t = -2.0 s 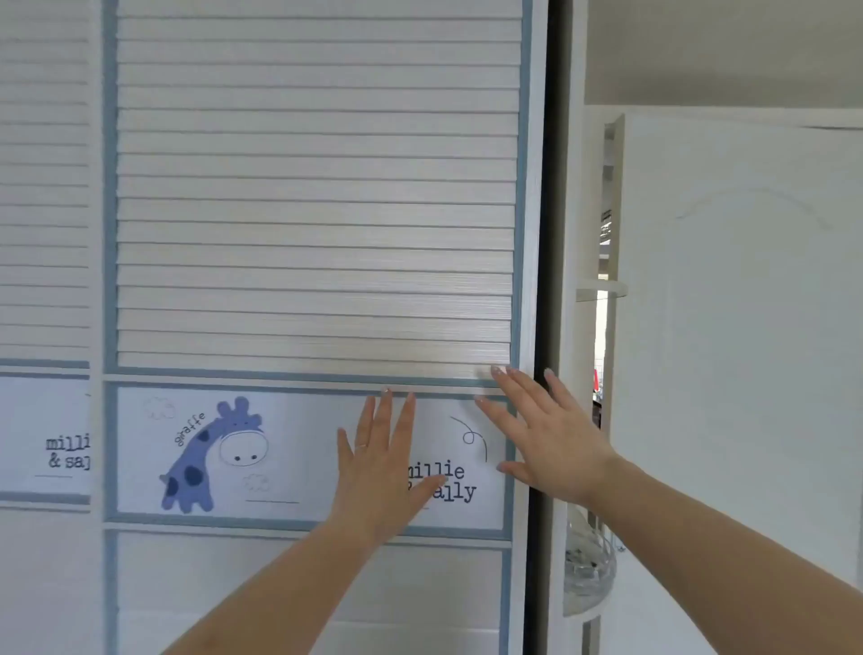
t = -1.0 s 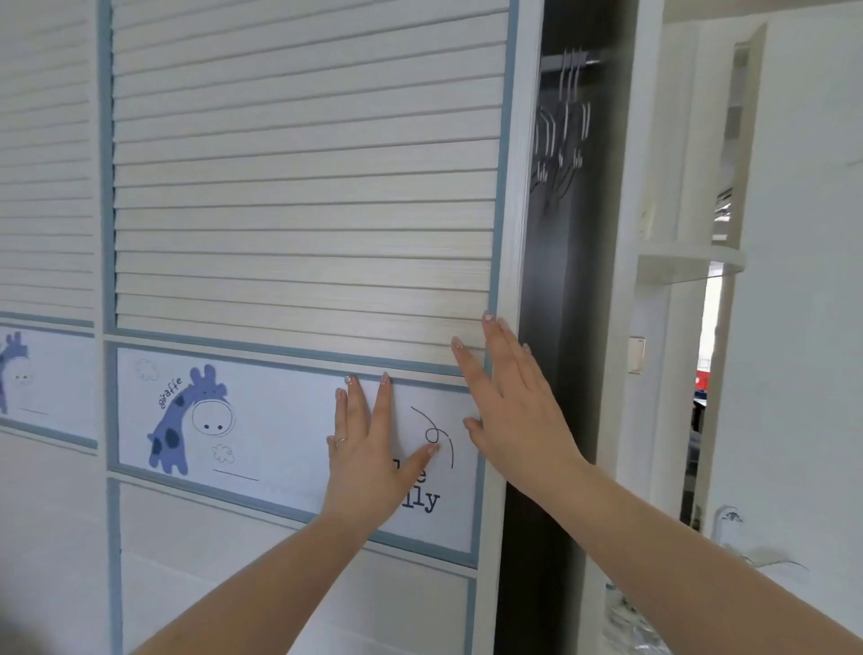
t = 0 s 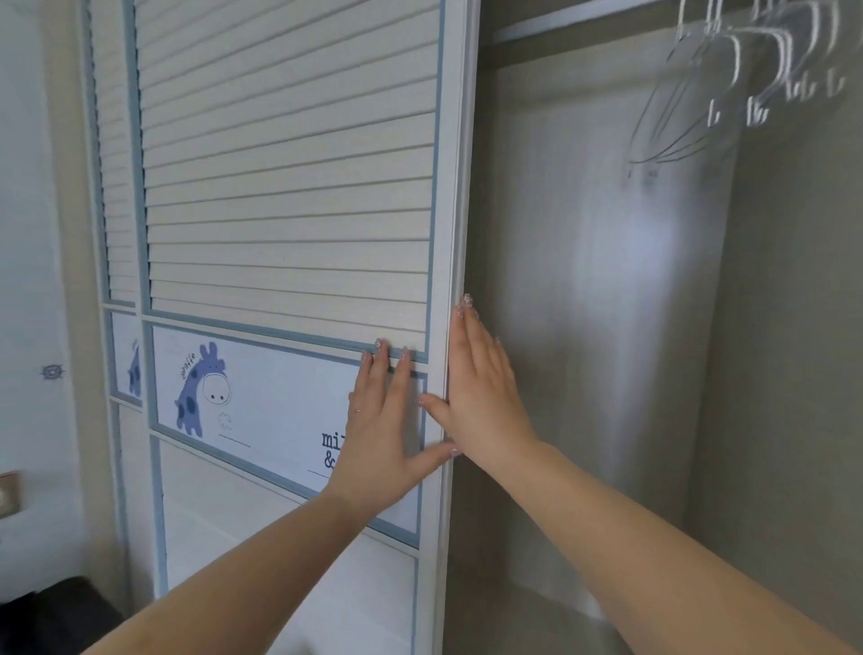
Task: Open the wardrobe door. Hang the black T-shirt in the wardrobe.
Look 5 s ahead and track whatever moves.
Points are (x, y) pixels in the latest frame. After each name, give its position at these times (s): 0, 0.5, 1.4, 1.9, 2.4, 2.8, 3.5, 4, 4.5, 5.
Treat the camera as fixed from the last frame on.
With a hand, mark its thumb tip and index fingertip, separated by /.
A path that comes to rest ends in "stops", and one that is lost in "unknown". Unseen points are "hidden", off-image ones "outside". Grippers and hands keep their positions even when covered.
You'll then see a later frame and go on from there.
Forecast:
white louvered sliding wardrobe door: (283, 311) (229, 300) (172, 287) (171, 293) (180, 305) stops
left hand: (465, 435)/(405, 345) (369, 410)/(334, 337) (283, 385)/(252, 322) (281, 384)/(252, 323) (249, 401)/(232, 363) (86, 592)/(56, 548) unknown
right hand: (413, 385)/(463, 300) (327, 366)/(363, 296) (250, 349)/(274, 288) (250, 349)/(273, 291) (241, 368)/(246, 329) (148, 540)/(143, 501) unknown

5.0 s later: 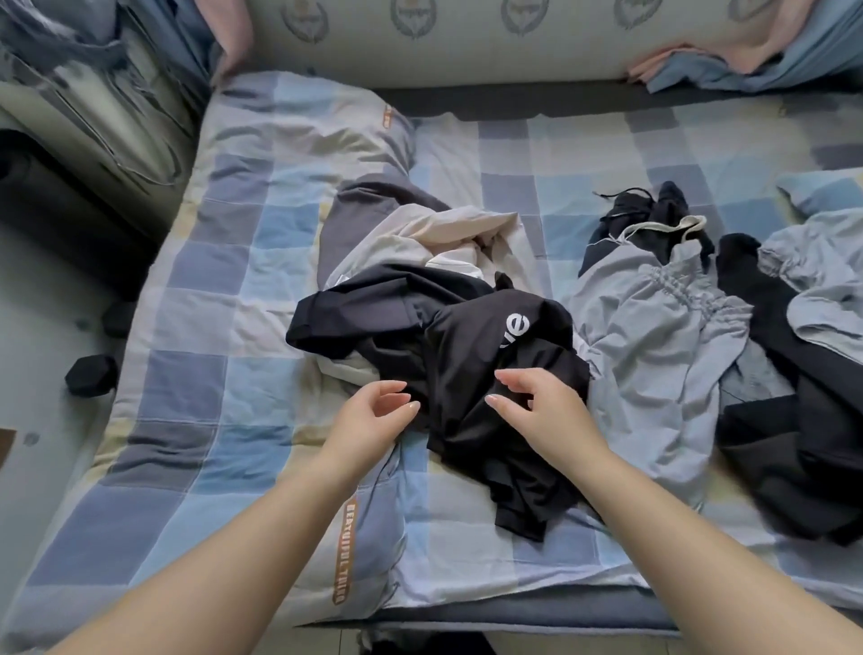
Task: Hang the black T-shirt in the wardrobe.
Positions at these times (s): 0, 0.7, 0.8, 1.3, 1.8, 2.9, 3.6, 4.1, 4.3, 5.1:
black T-shirt with white lettering: (499, 392) (504, 381) (505, 383) (479, 390) (504, 326) hidden hidden hidden hidden hidden
left hand: (417, 402)/(408, 383) (441, 412)/(438, 402) (439, 413)/(441, 416) (398, 336)/(390, 351) (362, 89)/(335, 116) unknown
right hand: (488, 397)/(493, 371) (447, 362)/(419, 332) (449, 359)/(428, 340) (476, 306)/(478, 304) (604, 82)/(625, 108) unknown

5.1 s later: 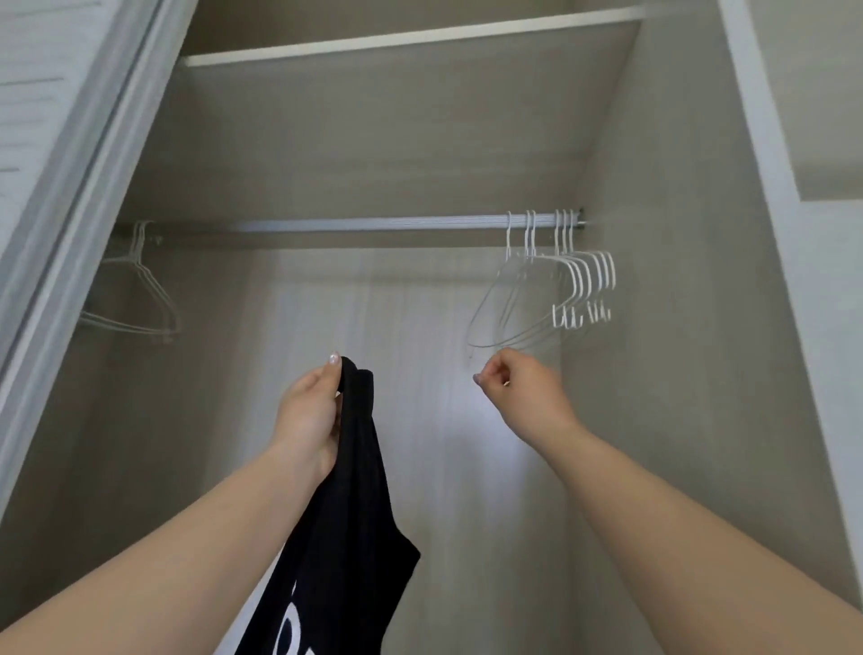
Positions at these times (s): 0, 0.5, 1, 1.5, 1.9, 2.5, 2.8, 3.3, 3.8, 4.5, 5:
black T-shirt with white lettering: (344, 540) (381, 448) (395, 440) (363, 482) (274, 621) outside outside outside outside outside outside
white wire hanger: (507, 300) (507, 300) (505, 308) (439, 321) (393, 452) (360, 487) (347, 499) (360, 500) (340, 519) (370, 514) (312, 536)
left hand: (339, 353)/(351, 379) (370, 325)/(379, 343) (378, 337)/(391, 350) (366, 373)/(365, 368) (328, 467)/(336, 462) (224, 485)/(232, 486) (219, 493)/(236, 494) (278, 479)/(300, 476) (334, 461)/(335, 477) (332, 449)/(320, 481) (293, 487)/(279, 517)
right hand: (478, 372)/(484, 383) (541, 285)/(531, 264) (555, 279)/(548, 272) (498, 313)/(495, 323) (454, 445)/(450, 449) (433, 490)/(422, 492) (426, 498)/(414, 500) (429, 504)/(415, 506) (414, 523)/(406, 515) (265, 649)/(274, 601) (360, 654)/(386, 654)

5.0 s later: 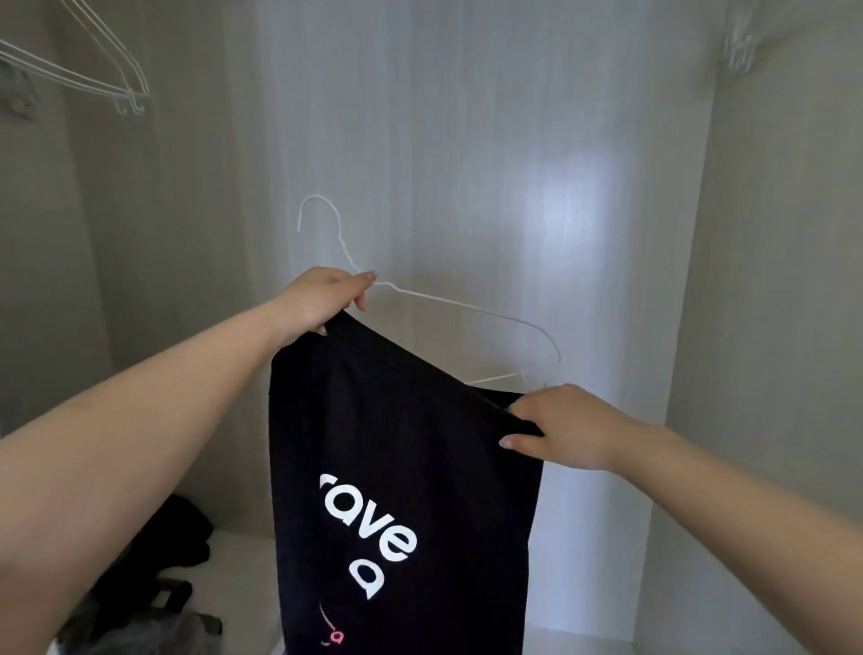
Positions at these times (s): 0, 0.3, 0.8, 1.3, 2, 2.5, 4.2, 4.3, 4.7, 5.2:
black T-shirt with white lettering: (398, 500) (422, 505) (455, 521) (466, 510) (468, 483) (426, 448) (151, 96) (165, 123) (131, 144) (249, 301)
white wire hanger: (398, 331) (396, 350) (437, 358) (462, 341) (458, 314) (415, 271) outside outside outside outside
left hand: (376, 272)/(366, 308) (383, 313)/(359, 342) (438, 308)/(422, 342) (396, 325)/(386, 336) (394, 287)/(358, 331) (410, 240)/(410, 256) outside outside outside outside
right hand: (499, 437)/(522, 434) (545, 412)/(565, 409) (527, 371)/(497, 371) (581, 364)/(551, 369) (573, 379)/(540, 353) (425, 305)/(424, 303) unknown

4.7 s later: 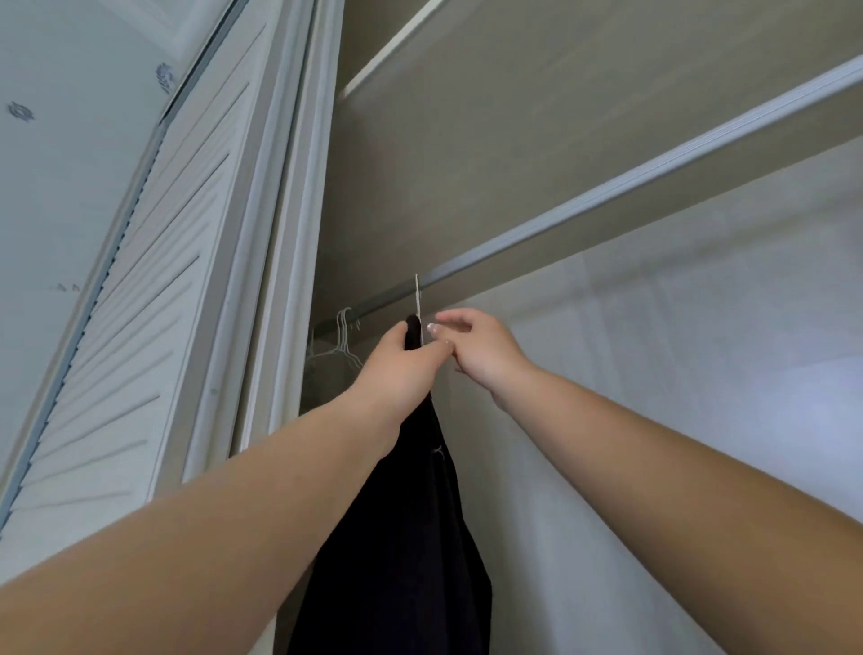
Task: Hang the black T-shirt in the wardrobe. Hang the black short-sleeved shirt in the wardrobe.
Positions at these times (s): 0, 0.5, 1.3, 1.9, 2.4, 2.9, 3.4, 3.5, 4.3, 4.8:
left hand: (443, 342)/(430, 322) (373, 566)/(303, 491) unknown
right hand: (427, 326)/(428, 320) (419, 420)/(407, 394) unknown

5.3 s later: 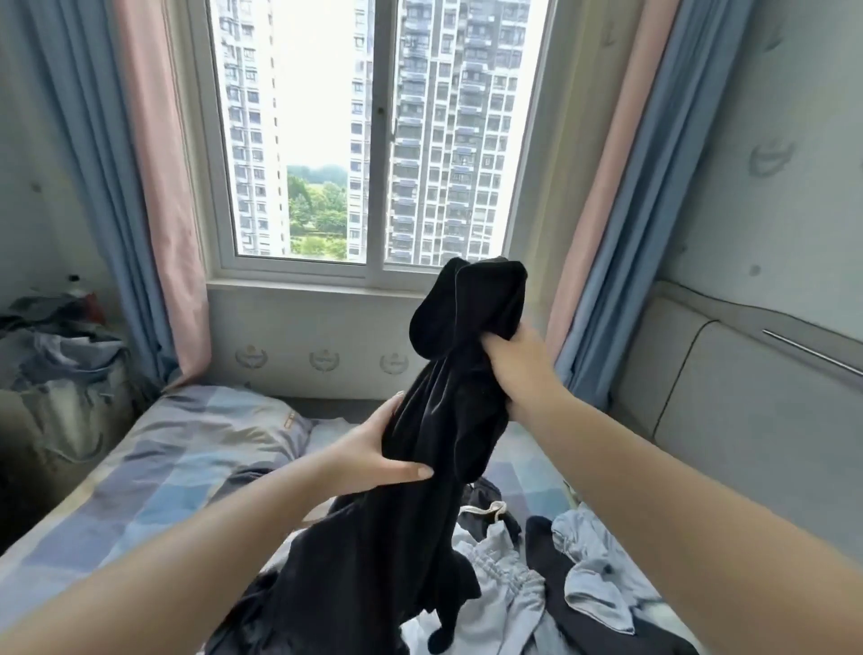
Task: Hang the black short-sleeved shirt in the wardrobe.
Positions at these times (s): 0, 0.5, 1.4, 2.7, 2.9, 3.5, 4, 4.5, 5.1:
black short-sleeved shirt: (405, 486) (497, 583) hidden hidden hidden hidden hidden hidden hidden
left hand: (434, 471)/(421, 402) (522, 397)/(528, 410) unknown
right hand: (476, 333)/(467, 319) (532, 359)/(564, 362) unknown

